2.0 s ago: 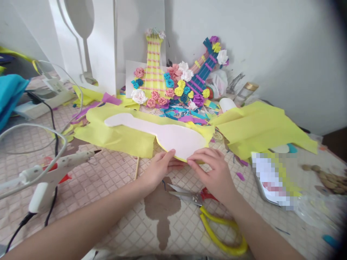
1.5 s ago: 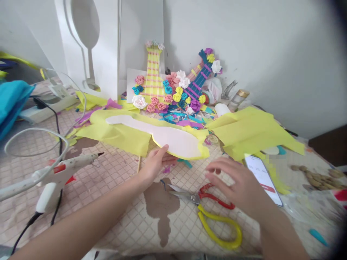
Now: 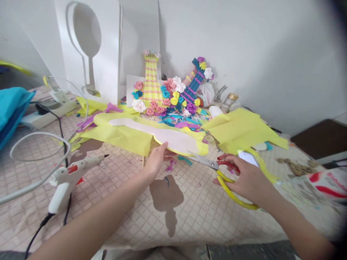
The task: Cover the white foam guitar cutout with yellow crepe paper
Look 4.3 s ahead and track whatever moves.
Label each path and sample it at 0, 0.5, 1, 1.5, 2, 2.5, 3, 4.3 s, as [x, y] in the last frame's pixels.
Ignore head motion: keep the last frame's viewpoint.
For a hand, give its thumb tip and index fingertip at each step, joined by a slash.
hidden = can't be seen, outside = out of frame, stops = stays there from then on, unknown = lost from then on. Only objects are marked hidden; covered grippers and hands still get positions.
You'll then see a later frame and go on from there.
scissors with red and yellow handles: [220, 170] [219, 167] [217, 167] [216, 168] [216, 167] [214, 168] [212, 168] [208, 167]
left hand: [168, 142]/[174, 146] [168, 143]/[175, 146] [168, 143]/[174, 146] [168, 143]/[174, 147] [169, 144]/[175, 148] [170, 145]/[176, 149] [171, 145]/[176, 152] [171, 147]/[178, 153]
right hand: [215, 179]/[223, 163] [215, 176]/[219, 160] [214, 175]/[219, 160] [213, 178]/[220, 162] [216, 174]/[222, 162] [215, 173]/[221, 162] [213, 173]/[219, 162] [210, 172]/[217, 166]

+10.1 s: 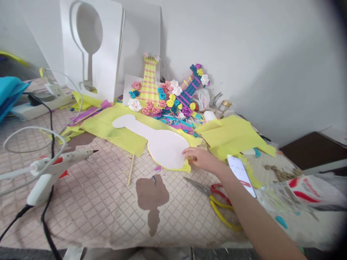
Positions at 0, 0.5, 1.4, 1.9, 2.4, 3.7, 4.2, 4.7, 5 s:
white foam guitar cutout with yellow crepe paper: [155, 139] [158, 139] [165, 128] [188, 125] [171, 169] [162, 172] [160, 170] [154, 160] [149, 155]
right hand: [193, 160]/[183, 161] [196, 165]/[189, 167] [206, 148]/[209, 137] [230, 146]/[233, 140] [225, 145]/[221, 136] [203, 139]/[200, 137] [206, 142]/[202, 132] [217, 200]/[212, 186] [225, 208]/[216, 192]

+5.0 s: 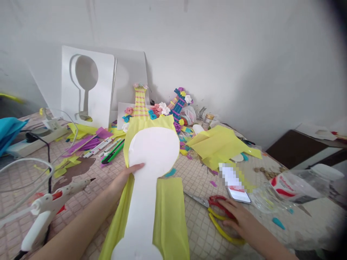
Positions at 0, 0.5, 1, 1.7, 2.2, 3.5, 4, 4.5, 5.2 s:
white foam guitar cutout with yellow crepe paper: [146, 176] [144, 169] [147, 170] [149, 171] [149, 171] [150, 172] [148, 172] [147, 172] [145, 173]
scissors with red and yellow handles: [214, 209] [207, 150] [182, 155] [182, 157] [181, 156] [184, 155] [190, 152] [193, 152] [195, 152]
left hand: [146, 166]/[149, 164] [139, 160]/[143, 159] [142, 161]/[139, 157] [144, 164]/[138, 156] [144, 164]/[141, 158] [145, 165]/[141, 159] [144, 163]/[140, 156] [144, 163]/[137, 155] [144, 160]/[137, 150]
right hand: [226, 219]/[215, 204] [197, 158]/[205, 150] [178, 158]/[184, 153] [177, 160]/[183, 157] [177, 160]/[183, 156] [181, 158]/[187, 162] [187, 157]/[190, 154] [191, 157]/[193, 156] [192, 157]/[195, 156]

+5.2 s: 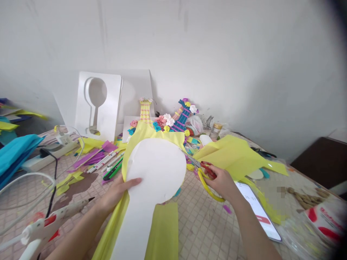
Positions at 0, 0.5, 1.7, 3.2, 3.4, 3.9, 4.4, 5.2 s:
white foam guitar cutout with yellow crepe paper: [145, 194] [143, 196] [144, 203] [146, 206] [146, 206] [145, 206] [146, 208] [149, 213]
scissors with red and yellow handles: [202, 169] [203, 170] [206, 173] [206, 173] [206, 173] [209, 172] [209, 174] [210, 176]
left hand: [144, 180]/[138, 166] [142, 180]/[136, 168] [143, 185]/[131, 167] [145, 188]/[136, 170] [145, 188]/[137, 171] [144, 187]/[135, 169] [145, 188]/[138, 171] [148, 193]/[139, 173]
right hand: [199, 174]/[203, 173] [201, 176]/[206, 174] [204, 178]/[205, 168] [204, 179]/[207, 171] [204, 178]/[207, 171] [205, 179]/[206, 173] [205, 182]/[206, 173] [207, 182]/[207, 172]

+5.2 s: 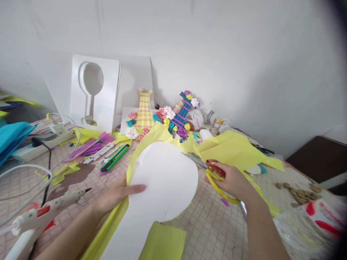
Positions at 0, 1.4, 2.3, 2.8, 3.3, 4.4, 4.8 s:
white foam guitar cutout with yellow crepe paper: [148, 204] [150, 207] [151, 214] [149, 203] [144, 204] [153, 211] [152, 213]
scissors with red and yellow handles: [210, 170] [209, 167] [209, 167] [214, 170] [207, 182] [213, 195] [213, 195]
left hand: [148, 185]/[138, 165] [149, 188]/[142, 169] [152, 195]/[152, 177] [149, 185]/[146, 170] [144, 185]/[139, 168] [152, 193]/[150, 181] [152, 195]/[150, 180]
right hand: [207, 176]/[207, 166] [207, 173]/[210, 166] [210, 174]/[210, 167] [211, 178]/[211, 168] [206, 179]/[207, 178] [199, 167]/[195, 161] [206, 164]/[199, 162]

